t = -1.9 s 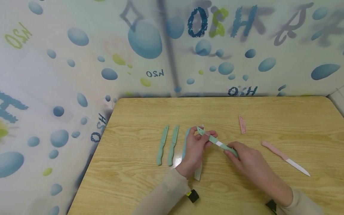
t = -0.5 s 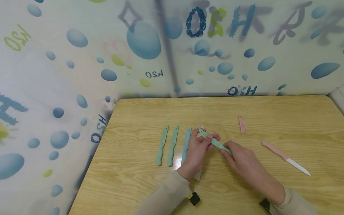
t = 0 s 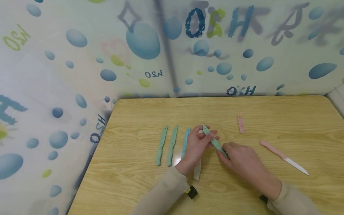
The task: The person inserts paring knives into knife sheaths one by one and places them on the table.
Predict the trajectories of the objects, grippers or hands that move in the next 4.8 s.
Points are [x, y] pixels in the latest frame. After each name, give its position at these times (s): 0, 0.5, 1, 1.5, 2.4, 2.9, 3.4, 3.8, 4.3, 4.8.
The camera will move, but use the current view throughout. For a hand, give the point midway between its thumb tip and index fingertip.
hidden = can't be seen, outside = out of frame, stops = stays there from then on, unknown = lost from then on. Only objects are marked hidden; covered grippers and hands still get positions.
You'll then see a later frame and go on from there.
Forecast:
green-handled paring knife: [220, 149] [219, 153] [218, 157] [215, 157] stops
green knife sheath: [210, 136] [212, 138] [214, 142] stops
pink knife sheath: [241, 124] [241, 124] [241, 124] [241, 124] hidden hidden [236, 124] [237, 129] [238, 131] [240, 134]
left hand: [209, 130] [188, 122] [185, 124] [184, 124] [183, 126] [183, 126] [183, 127] [189, 125] [223, 124] [234, 126]
right hand: [220, 154] [218, 157] [217, 159] [212, 159] [235, 123] [237, 123] [233, 122] [236, 127] [248, 126] [257, 130]

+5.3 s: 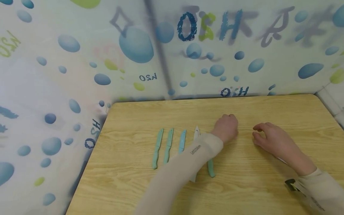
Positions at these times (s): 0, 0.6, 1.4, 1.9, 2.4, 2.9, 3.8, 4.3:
pink knife sheath: hidden hidden [202, 120] [196, 124] [193, 127] [191, 128] [189, 131] [190, 131]
pink-handled paring knife: [280, 159] [274, 153] [266, 146] [256, 139] [253, 137] [252, 139] [254, 137] [247, 139]
left hand: [229, 126] [228, 128] [201, 119] [196, 122] [192, 124] [190, 125] [188, 126] [188, 127]
right hand: [251, 132] [253, 137] [242, 143] [236, 146] [241, 147] [251, 139] [253, 139] [243, 141]

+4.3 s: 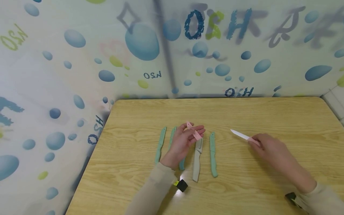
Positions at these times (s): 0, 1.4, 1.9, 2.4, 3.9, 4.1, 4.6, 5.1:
pink knife sheath: [193, 131] [200, 134] [200, 134] [201, 135] [204, 136] stops
pink-handled paring knife: [252, 140] [231, 152] [229, 152] [229, 151] [226, 150] stops
left hand: [192, 126] [196, 128] [197, 128] [199, 130] [201, 132] stops
right hand: [248, 142] [228, 155] [226, 155] [225, 154] [222, 153] stops

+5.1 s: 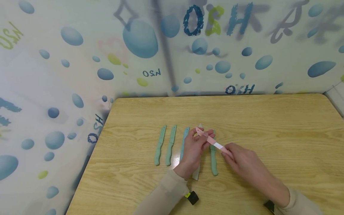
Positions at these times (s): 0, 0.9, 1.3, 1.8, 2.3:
left hand: [203, 131] [206, 133] [207, 133] [209, 134] [211, 134]

